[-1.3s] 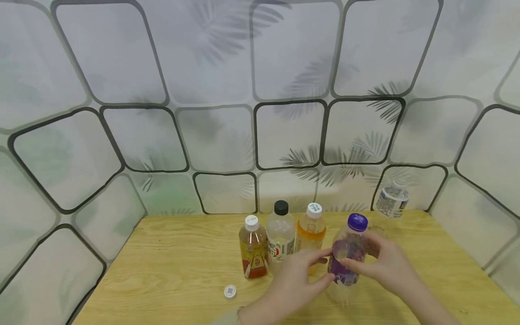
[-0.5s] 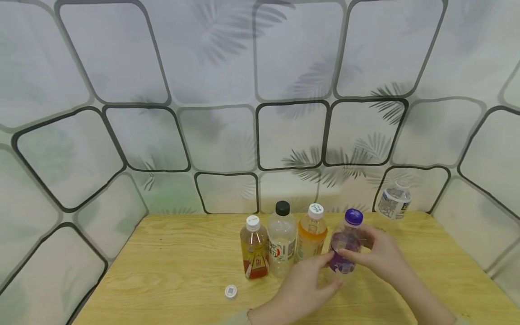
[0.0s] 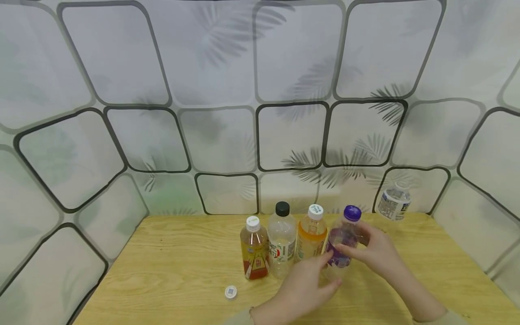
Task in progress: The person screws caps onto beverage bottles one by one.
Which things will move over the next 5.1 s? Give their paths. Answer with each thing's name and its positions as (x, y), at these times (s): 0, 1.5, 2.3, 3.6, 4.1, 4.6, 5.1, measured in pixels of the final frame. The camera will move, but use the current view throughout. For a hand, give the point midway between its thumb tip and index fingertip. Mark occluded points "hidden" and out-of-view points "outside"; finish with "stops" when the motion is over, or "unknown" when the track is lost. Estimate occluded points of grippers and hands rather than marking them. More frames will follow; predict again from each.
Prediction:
left hand: (338, 264) (336, 269) (316, 279) (266, 276) (250, 276) (234, 272) (231, 274)
right hand: (338, 234) (337, 233) (343, 238) (371, 248) (383, 243) (392, 234) (401, 223)

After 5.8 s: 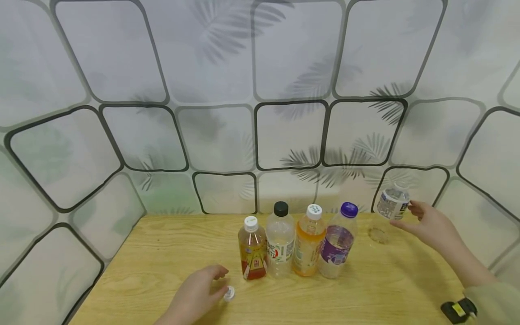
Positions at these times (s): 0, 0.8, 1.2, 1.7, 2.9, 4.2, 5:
clear water bottle with blue and white label: (390, 210) (390, 210) (390, 211) (390, 209) (392, 208) (396, 186) (391, 187)
left hand: (229, 281) (229, 291) stops
right hand: (402, 210) (395, 203) (391, 207) (390, 206) (392, 206) (395, 180) (389, 177)

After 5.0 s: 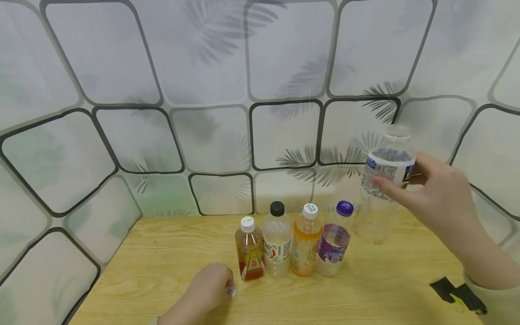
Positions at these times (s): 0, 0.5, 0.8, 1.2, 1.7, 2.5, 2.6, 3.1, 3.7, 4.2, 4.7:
clear water bottle with blue and white label: (385, 185) (361, 201) (347, 210) (333, 222) (310, 245) (297, 262) (296, 266) (291, 276) stops
right hand: (383, 175) (357, 190) (342, 196) (326, 209) (305, 233) (293, 249) (292, 252) (286, 262) (288, 263) (286, 264) (285, 267)

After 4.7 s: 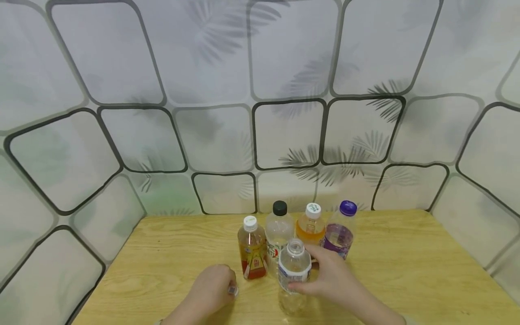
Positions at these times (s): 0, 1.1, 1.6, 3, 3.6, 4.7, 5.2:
white bottle cap with QR code: (233, 291) (234, 291) (241, 288) (271, 249) (285, 239) (299, 246) (299, 246)
left hand: (231, 292) (229, 290) (237, 289) (268, 249) (283, 241) (297, 247) (297, 248)

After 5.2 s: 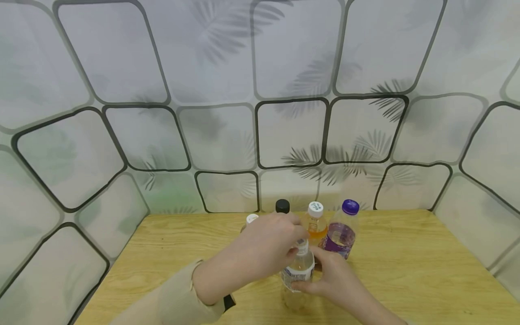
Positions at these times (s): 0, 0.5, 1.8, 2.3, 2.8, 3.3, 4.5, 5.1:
left hand: (299, 246) (306, 242) (305, 246) (306, 245) (305, 244) (304, 244) (312, 238) (307, 245)

